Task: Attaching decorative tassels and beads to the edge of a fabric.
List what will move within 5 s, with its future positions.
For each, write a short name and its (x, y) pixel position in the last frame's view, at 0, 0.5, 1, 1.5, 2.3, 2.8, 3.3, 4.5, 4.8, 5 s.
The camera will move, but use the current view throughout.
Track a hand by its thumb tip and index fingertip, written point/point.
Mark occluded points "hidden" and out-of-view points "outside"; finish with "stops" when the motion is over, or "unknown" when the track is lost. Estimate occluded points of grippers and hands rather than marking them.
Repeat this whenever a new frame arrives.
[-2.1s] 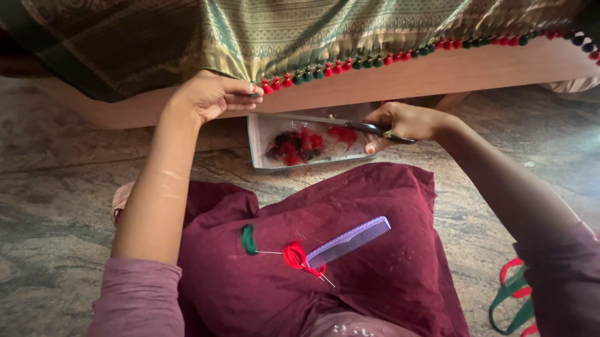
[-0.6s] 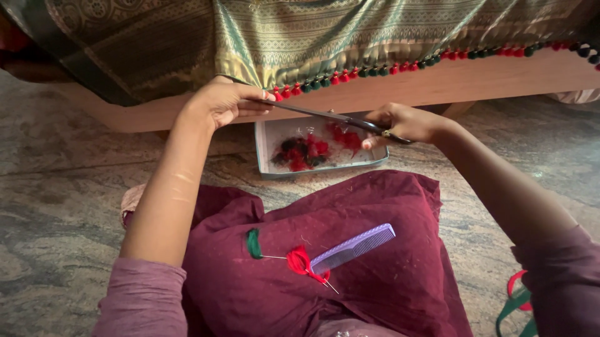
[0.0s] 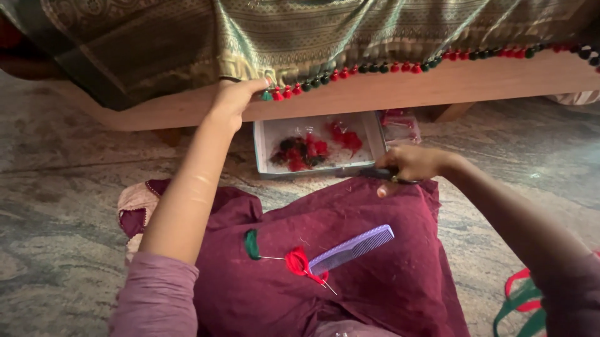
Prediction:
black-handled scissors: (361, 172) (358, 167) (356, 130) (344, 123) (341, 125) (342, 123) (341, 121) (345, 120) (353, 124) (350, 122)
left hand: (267, 80)/(263, 77) (257, 82)/(257, 81) (257, 88)/(256, 88) (258, 92)/(258, 93) (262, 95)/(263, 96) (261, 95)/(263, 95) (266, 93)/(265, 93) stops
right hand: (380, 193)/(389, 183) (379, 191)/(379, 177) (381, 160)/(397, 154) (373, 153)/(390, 148) (367, 158)/(386, 151) (371, 154)/(390, 148) (369, 154)/(388, 147) (371, 148)/(390, 143) (381, 154)/(400, 146) (379, 150)/(396, 145)

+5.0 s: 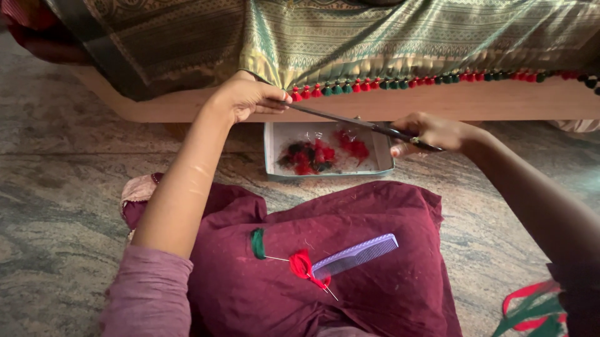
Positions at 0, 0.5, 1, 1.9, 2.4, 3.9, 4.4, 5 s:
black-handled scissors: (366, 125) (362, 124) (371, 130) (369, 131) (367, 127) (382, 148) (376, 131) (371, 129)
right hand: (394, 154)/(409, 151) (386, 152)/(401, 151) (397, 161)/(402, 149) (394, 162)/(411, 155) (394, 157)/(411, 152) (401, 175)/(418, 167) (399, 161)/(414, 156) (399, 158)/(415, 155)

